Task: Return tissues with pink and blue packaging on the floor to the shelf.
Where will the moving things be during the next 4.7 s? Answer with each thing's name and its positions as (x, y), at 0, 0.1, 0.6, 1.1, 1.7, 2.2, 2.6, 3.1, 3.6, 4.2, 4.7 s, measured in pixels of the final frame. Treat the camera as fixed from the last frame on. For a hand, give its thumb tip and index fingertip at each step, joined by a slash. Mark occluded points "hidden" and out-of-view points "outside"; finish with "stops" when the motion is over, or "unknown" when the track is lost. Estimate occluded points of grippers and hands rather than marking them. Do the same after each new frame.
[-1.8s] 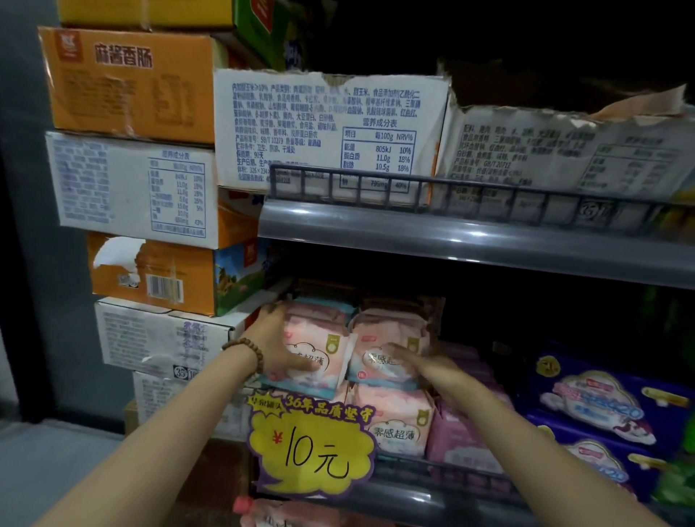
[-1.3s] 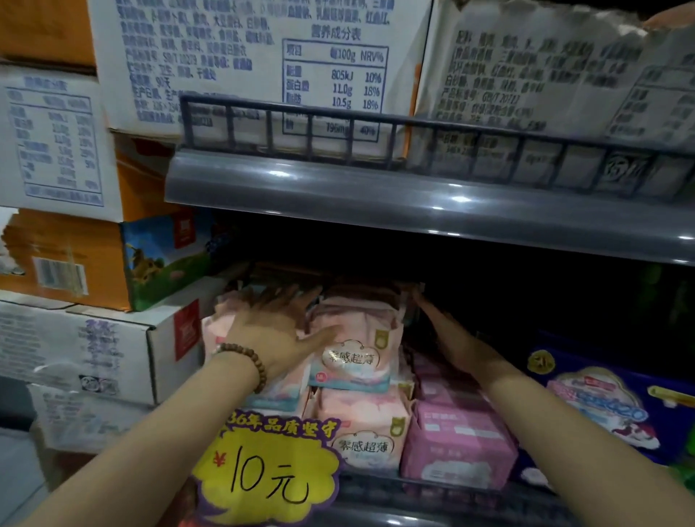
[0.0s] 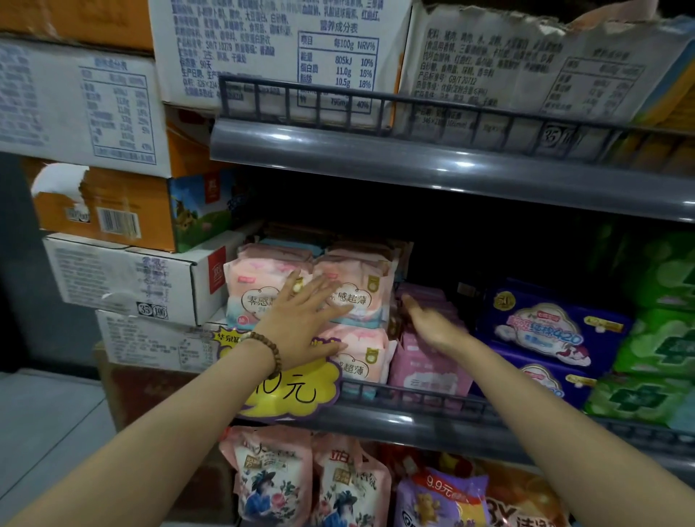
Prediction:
dark purple pad pack: (554, 329) (554, 329) (554, 329) (554, 329) (554, 329) (545, 322) (542, 323) (535, 319) (531, 319) (532, 321) (536, 324)
dark purple pad pack: hidden hidden hidden hidden hidden hidden hidden (511, 271) (496, 275) (453, 286) (462, 284)
left hand: (347, 345)/(355, 299) (347, 344)/(350, 305) (308, 307)/(286, 265) (391, 325)/(375, 280) (429, 359)/(412, 320) (515, 295)/(475, 276) (504, 294)/(467, 287) (463, 259)/(458, 276) (471, 274)/(464, 286) (421, 282)/(416, 296) (463, 273)/(430, 283)
right hand: (403, 293)/(401, 315) (384, 289)/(382, 317) (329, 303)/(345, 316) (454, 313)/(463, 306) (450, 335)/(443, 323) (571, 335)/(602, 299) (564, 316)/(573, 297) (546, 284)/(525, 281) (548, 290)/(523, 286) (523, 305)/(520, 282) (528, 320)/(515, 287)

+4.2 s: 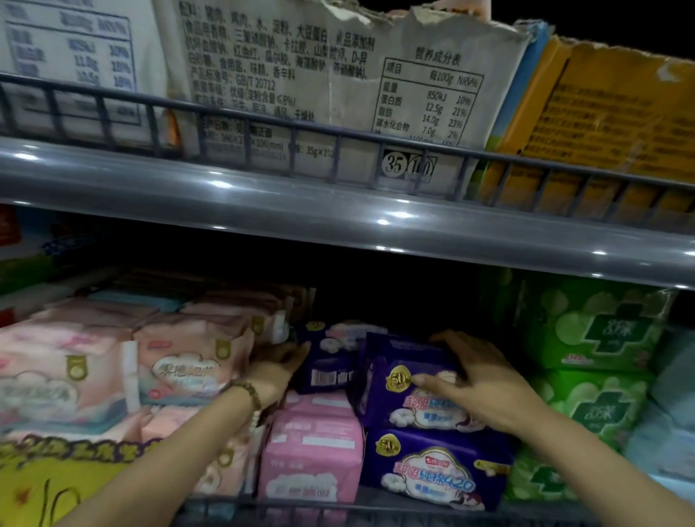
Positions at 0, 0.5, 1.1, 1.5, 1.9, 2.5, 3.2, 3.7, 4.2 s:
dark purple pad pack: (429, 391) (435, 396) (430, 399) (456, 399) (457, 399) (453, 395) stops
dark purple pad pack: (339, 348) (353, 344) (392, 337) (432, 340) (437, 346) stops
left hand: (309, 342)/(308, 358) (357, 329)/(329, 339) (396, 425)/(346, 317) (418, 412)/(383, 323) (421, 426)/(368, 324) (424, 431)/(383, 359) (424, 432)/(385, 363) (522, 359)/(454, 293) (590, 383)/(524, 320)
right hand: (412, 375)/(420, 339) (416, 397)/(416, 345) (416, 402)/(425, 331) (496, 454)/(527, 396) (483, 464)/(505, 449) (485, 454)/(487, 400) (490, 500)/(480, 443) (622, 436)/(642, 382) (630, 407)/(662, 369)

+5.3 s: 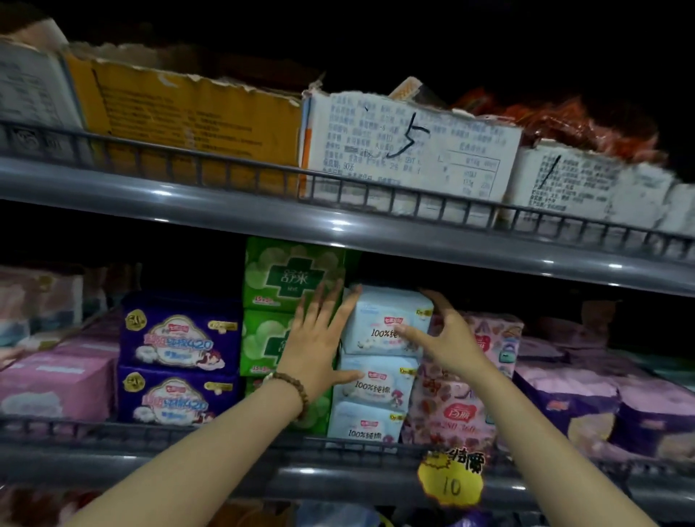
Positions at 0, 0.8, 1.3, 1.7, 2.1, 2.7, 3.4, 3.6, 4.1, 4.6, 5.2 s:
left hand: (368, 367)/(351, 285) (369, 381)/(364, 282) (382, 334)/(381, 287) (387, 360)/(389, 296) (371, 388)/(380, 299) (391, 393)/(391, 313) (478, 443)/(462, 385) (477, 442)/(457, 385) (474, 429)/(446, 376) (477, 431)/(445, 379) (413, 390)/(403, 325)
right hand: (394, 328)/(413, 291) (399, 372)/(436, 297) (404, 360)/(413, 311) (403, 370)/(414, 313) (401, 370)/(410, 308) (408, 376)/(421, 318) (495, 392)/(505, 365) (490, 396)/(503, 369) (483, 423)/(502, 381) (482, 417)/(495, 370) (449, 417)/(452, 359)

